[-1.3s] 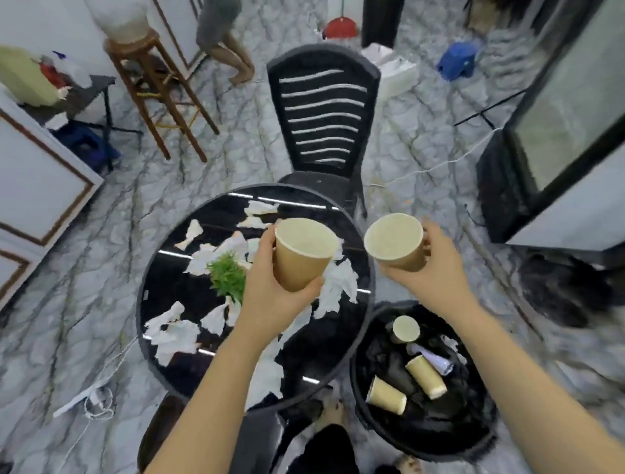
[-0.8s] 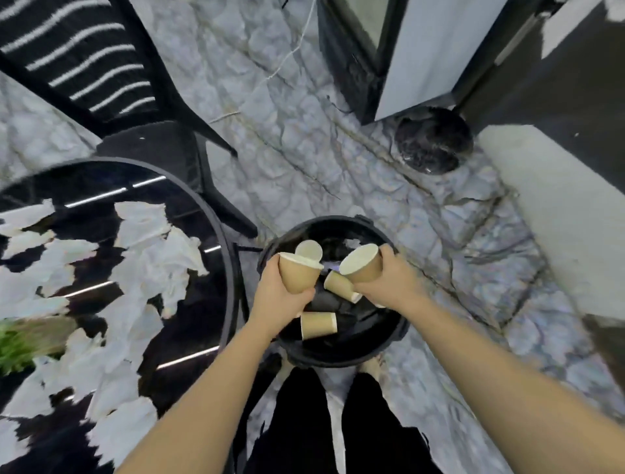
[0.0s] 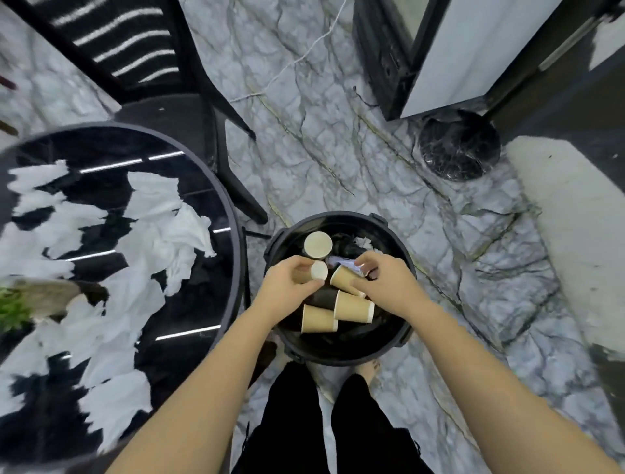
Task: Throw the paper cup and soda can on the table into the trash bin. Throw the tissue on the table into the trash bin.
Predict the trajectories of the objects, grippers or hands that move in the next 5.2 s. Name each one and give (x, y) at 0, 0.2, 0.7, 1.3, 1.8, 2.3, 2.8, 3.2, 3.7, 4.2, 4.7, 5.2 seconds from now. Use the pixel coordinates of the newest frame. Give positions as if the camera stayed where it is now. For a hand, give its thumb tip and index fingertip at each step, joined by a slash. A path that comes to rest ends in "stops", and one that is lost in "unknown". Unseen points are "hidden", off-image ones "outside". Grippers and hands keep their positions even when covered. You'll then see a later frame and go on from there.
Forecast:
bunch of white tissues: (115, 403) (115, 403) (115, 403) (111, 377) (169, 319) (115, 350) (126, 347) (142, 344) (169, 306) (323, 273) (321, 293) (324, 295)
bunch of white tissues: (171, 235) (171, 235) (171, 235) (153, 232) (169, 241) (121, 247) (115, 236) (149, 247) (210, 224) (375, 263) (354, 295) (351, 294)
left hand: (322, 282)/(314, 264) (284, 290)/(276, 272) (112, 414)/(63, 369) (87, 396)/(110, 360) (149, 334)/(159, 300) (85, 377)/(89, 357) (92, 365)/(95, 343) (110, 359)/(111, 348) (133, 320)/(126, 305) (322, 279)/(326, 274) (330, 306)/(332, 273) (328, 304)/(324, 280)
right hand: (352, 282)/(354, 267) (315, 269)/(315, 254) (117, 295)/(104, 264) (155, 299)/(104, 238) (160, 245)/(148, 254) (113, 242)/(32, 226) (110, 236)/(80, 241) (126, 249)/(127, 258) (179, 232)/(171, 230) (390, 272)/(386, 264) (355, 305)/(351, 275) (354, 292)/(350, 278)

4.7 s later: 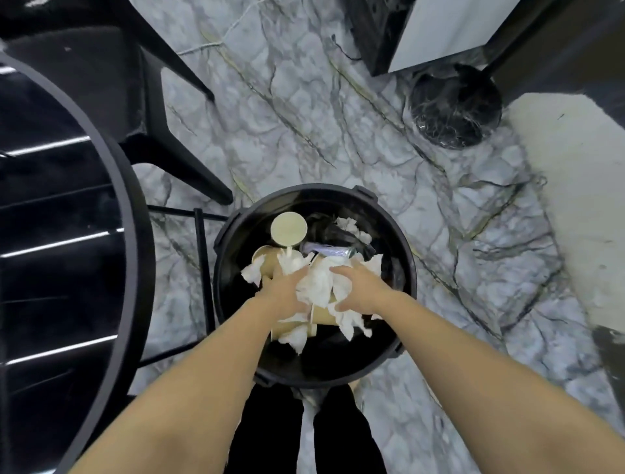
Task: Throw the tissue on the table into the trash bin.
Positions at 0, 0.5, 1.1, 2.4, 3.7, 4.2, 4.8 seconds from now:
bunch of white tissues: (296, 288) (298, 293) (291, 317) stops
left hand: (305, 309)/(307, 266) (295, 320)/(290, 283) outside outside outside outside outside
right hand: (336, 308)/(331, 268) (332, 304)/(326, 282) unknown

